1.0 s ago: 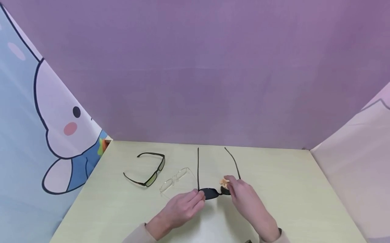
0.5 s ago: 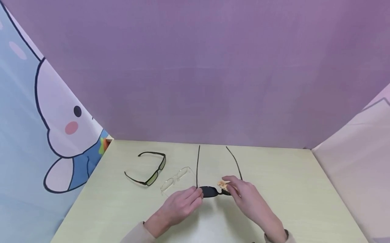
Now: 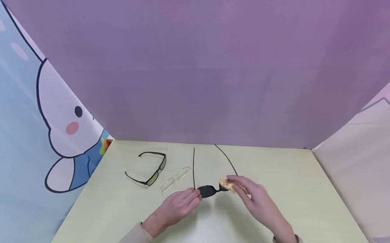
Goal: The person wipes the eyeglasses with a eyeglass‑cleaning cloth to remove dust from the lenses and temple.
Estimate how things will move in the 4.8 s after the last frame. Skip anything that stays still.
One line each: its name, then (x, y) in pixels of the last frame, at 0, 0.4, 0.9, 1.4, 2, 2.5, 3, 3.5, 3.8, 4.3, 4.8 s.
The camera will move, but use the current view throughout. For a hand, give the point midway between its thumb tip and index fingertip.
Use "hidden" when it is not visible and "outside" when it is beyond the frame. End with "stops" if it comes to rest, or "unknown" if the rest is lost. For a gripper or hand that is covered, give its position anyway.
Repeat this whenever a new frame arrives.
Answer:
black sunglasses: (217, 190) (220, 195) (218, 193) (215, 178) (216, 165) (212, 163) (216, 168) (214, 166) (207, 162) (205, 162) (201, 164)
orange cleaning cloth: (227, 185) (225, 186) (226, 190) (239, 182) (222, 182) (205, 199) (209, 201) stops
left hand: (198, 198) (202, 202) (200, 200) (197, 194) (200, 187) (201, 185) (203, 189) (208, 192) (201, 189) (200, 189) (196, 191)
right hand: (228, 184) (225, 185) (225, 184) (242, 183) (224, 185) (207, 196) (210, 198) stops

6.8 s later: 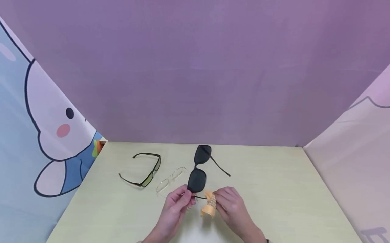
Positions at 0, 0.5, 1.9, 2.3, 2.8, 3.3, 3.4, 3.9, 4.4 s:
black sunglasses: (197, 167) (198, 168) (215, 191) (213, 190) (210, 186) (210, 184) (211, 183) (216, 190) (209, 184)
orange cleaning cloth: (209, 204) (203, 206) (229, 167) (226, 165) (228, 174) (229, 180) (230, 179) (231, 166) (230, 181)
left hand: (192, 193) (193, 197) (200, 220) (199, 218) (198, 212) (196, 209) (197, 209) (200, 215) (195, 206)
right hand: (210, 200) (203, 200) (221, 170) (222, 168) (224, 171) (227, 176) (228, 175) (225, 169) (227, 176)

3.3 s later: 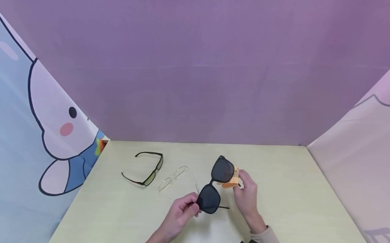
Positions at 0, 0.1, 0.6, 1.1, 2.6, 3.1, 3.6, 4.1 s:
black sunglasses: (213, 184) (214, 182) (219, 189) (212, 184) (219, 187) (220, 187) (224, 189) (225, 193)
orange cleaning cloth: (232, 179) (233, 178) (234, 165) (233, 181) (235, 167) (232, 189) (231, 189) (241, 171)
left hand: (200, 208) (200, 208) (203, 214) (198, 205) (203, 210) (203, 207) (207, 209) (207, 214)

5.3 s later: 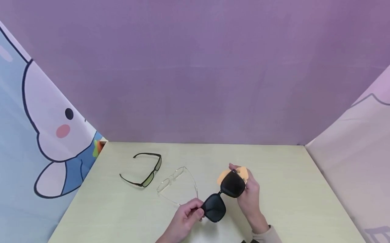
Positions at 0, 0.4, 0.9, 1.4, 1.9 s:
black sunglasses: (221, 194) (215, 185) (221, 176) (227, 172) (227, 172)
orange cleaning cloth: (239, 175) (244, 185) (238, 196) (226, 211) (228, 211)
left hand: (204, 213) (200, 204) (203, 191) (211, 179) (212, 175)
right hand: (231, 172) (238, 176) (237, 187) (225, 205) (226, 206)

